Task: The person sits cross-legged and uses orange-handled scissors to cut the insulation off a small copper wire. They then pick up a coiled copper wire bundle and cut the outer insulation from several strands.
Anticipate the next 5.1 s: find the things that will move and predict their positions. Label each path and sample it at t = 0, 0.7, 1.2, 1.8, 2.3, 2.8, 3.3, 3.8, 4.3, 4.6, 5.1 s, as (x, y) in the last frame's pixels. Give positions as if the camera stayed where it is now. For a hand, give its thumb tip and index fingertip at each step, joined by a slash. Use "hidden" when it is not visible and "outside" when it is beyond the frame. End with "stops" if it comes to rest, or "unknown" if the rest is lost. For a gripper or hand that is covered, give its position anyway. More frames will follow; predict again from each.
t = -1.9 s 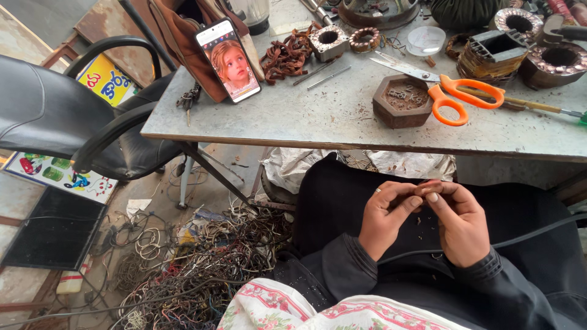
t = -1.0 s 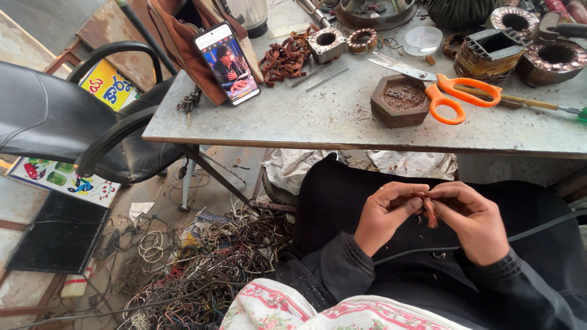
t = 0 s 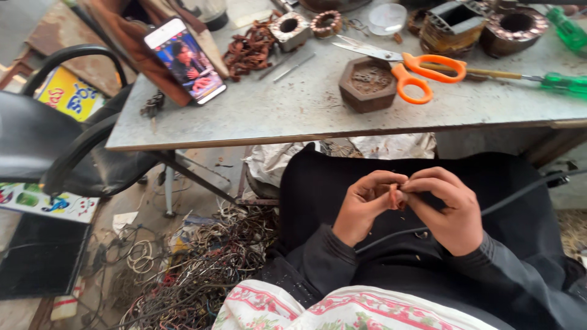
small copper wire piece: (395, 197) (392, 194) (400, 191) (400, 196) (404, 195) (409, 190) (408, 186) (413, 183) (395, 171) (363, 151) (326, 123)
left hand: (397, 194)/(404, 181) (394, 188)/(397, 178) (385, 181)/(386, 171) (393, 193)/(399, 182) (399, 192)/(400, 187) (406, 197)/(405, 193) (409, 201)/(408, 191) (407, 199)/(408, 187) (397, 186)/(392, 175) (365, 164)/(360, 158) (326, 138)/(323, 132)
right hand: (408, 196)/(407, 186) (405, 200)/(405, 181) (417, 197)/(414, 181) (413, 201)/(414, 187) (414, 205)/(412, 190) (422, 200)/(418, 190) (418, 202)/(423, 188) (417, 198)/(421, 183) (445, 194)/(444, 183) (410, 220)/(400, 196) (424, 224)/(420, 215)

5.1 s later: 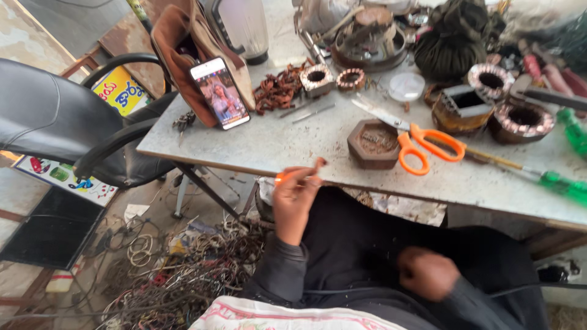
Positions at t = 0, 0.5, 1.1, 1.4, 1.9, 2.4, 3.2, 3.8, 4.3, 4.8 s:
small copper wire piece: (319, 165) (277, 85) hidden hidden hidden hidden hidden hidden hidden hidden
square metal motor stator: (316, 81) (316, 81) (306, 74) (305, 80) (319, 77) (374, 129) (368, 138) (373, 139) stops
round copper coil with lead wires: (350, 80) (350, 80) (350, 80) (350, 80) (350, 80) (350, 80) (350, 80) (341, 77) (348, 82) (352, 101)
left hand: (316, 179)/(315, 172) (278, 96)/(275, 94) (320, 83)/(300, 59) (320, 89)/(300, 63) (337, 92)/(308, 44) (382, 153)/(365, 90) (371, 169)/(340, 109) (343, 86)/(339, 73) (344, 73)/(350, 80) (345, 82)/(352, 96)
right hand: (404, 278)/(402, 267) (411, 265)/(408, 251) (410, 201)/(423, 156) (409, 174)/(416, 129) unknown

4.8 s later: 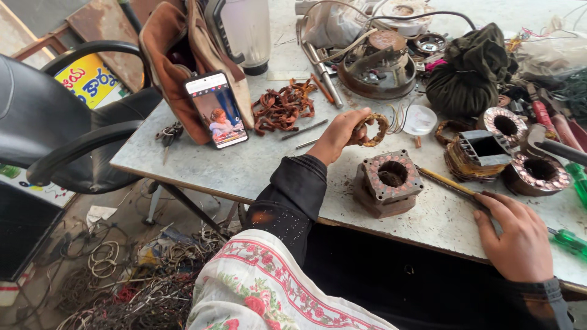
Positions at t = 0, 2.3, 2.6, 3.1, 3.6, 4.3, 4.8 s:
orange-handled scissors: hidden hidden (501, 258) outside outside (431, 324) outside
round copper coil with lead wires: (371, 130) (341, 133) (349, 212) (367, 283) (372, 309) (367, 316) outside
left hand: (364, 109)/(370, 124) (309, 110)/(350, 113) (313, 174)/(368, 191) (331, 259)/(385, 251) (345, 290)/(382, 276) (331, 293)/(370, 277) outside/(367, 298)
right hand: (477, 213)/(481, 195) (573, 273)/(586, 256) (488, 302)/(498, 281) outside outside outside outside

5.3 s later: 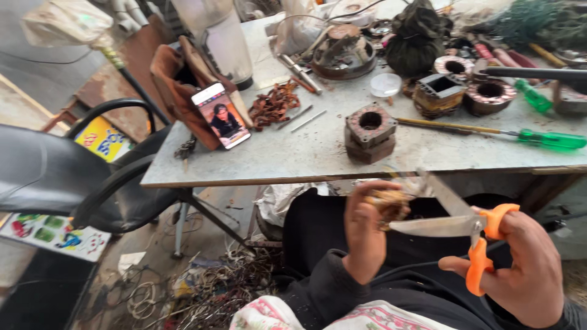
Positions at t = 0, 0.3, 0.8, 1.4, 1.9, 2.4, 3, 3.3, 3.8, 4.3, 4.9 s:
orange-handled scissors: (476, 225) (503, 188) (507, 168) (423, 181) (465, 222) (447, 207) (467, 232) (470, 224) (471, 224) (471, 221) (449, 228)
round copper coil with lead wires: (387, 207) (428, 227) (428, 237) (413, 230) (369, 201) (375, 199) (381, 190) (397, 217) (401, 220) (408, 210) (403, 208)
left hand: (361, 207)/(385, 183) (452, 243)/(440, 203) (439, 260)/(423, 234) (415, 235)/(413, 216) (353, 197)/(359, 182) (346, 201)/(366, 186) (349, 178)/(366, 190) (370, 186)/(388, 201) (357, 193)/(392, 210) (380, 195)/(403, 194) (378, 187)/(393, 200)
right hand: (447, 259)/(489, 219) (465, 223)/(476, 198) (476, 210)/(468, 194) (439, 212)/(414, 209) (434, 261)/(472, 230) (442, 243)/(479, 220) (464, 284)/(486, 231) (482, 264)/(514, 228) (472, 271)/(512, 228) (458, 254)/(504, 244) (457, 281)/(465, 275)

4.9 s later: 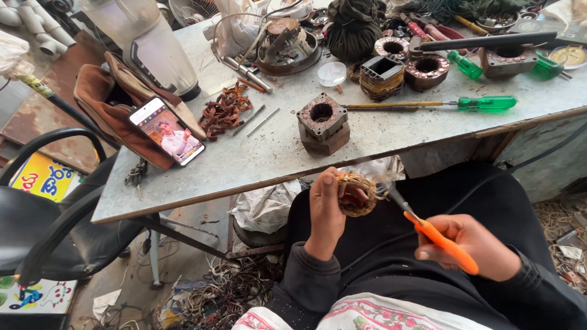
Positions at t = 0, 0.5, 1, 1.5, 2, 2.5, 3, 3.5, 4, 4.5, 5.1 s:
orange-handled scissors: (402, 204) (416, 201) (414, 198) (395, 202) (415, 208) (410, 203) (397, 214) (393, 209) (386, 224) (390, 227) (401, 226)
round copper coil with lead wires: (355, 194) (367, 202) (370, 201) (365, 198) (370, 205) (369, 200) (362, 202) (361, 197) (356, 209) (348, 215) (352, 215)
left hand: (327, 178)/(345, 187) (337, 185)/(356, 183) (344, 188)/(367, 191) (353, 185)/(357, 189) (353, 193)/(360, 185) (357, 197)/(360, 190) (342, 193)/(356, 189) (342, 185)/(353, 189) (335, 187)/(346, 196) (324, 189)/(333, 210) (333, 199)/(339, 213)
right hand: (416, 252)/(423, 244) (408, 240)/(448, 206) (406, 231)/(444, 217) (406, 255)/(413, 249) (410, 260)/(434, 210) (406, 238)/(431, 226) (410, 267)/(410, 258) (402, 259)/(416, 253) (410, 275)/(408, 273) (408, 288)/(399, 249) (401, 260)/(425, 238)

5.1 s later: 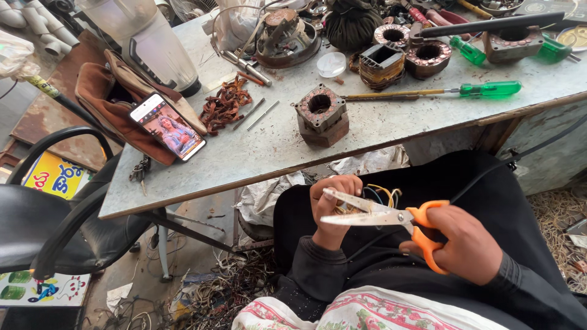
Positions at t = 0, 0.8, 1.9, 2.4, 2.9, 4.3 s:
orange-handled scissors: (403, 217) (406, 194) (397, 202) (408, 197) (414, 191) (408, 195)
round copper coil with lead wires: (351, 207) (368, 159) (349, 192) (359, 193) (365, 190) (363, 196)
left hand: (332, 192)/(339, 205) (374, 175)/(370, 161) (351, 198)/(335, 171) (354, 193)/(358, 184) (369, 202)/(367, 189) (375, 205)/(377, 202)
right hand: (403, 251)/(427, 228) (405, 234)/(412, 228) (412, 241)/(422, 240) (411, 234)/(422, 224) (419, 227)/(433, 214) (415, 229)/(435, 223)

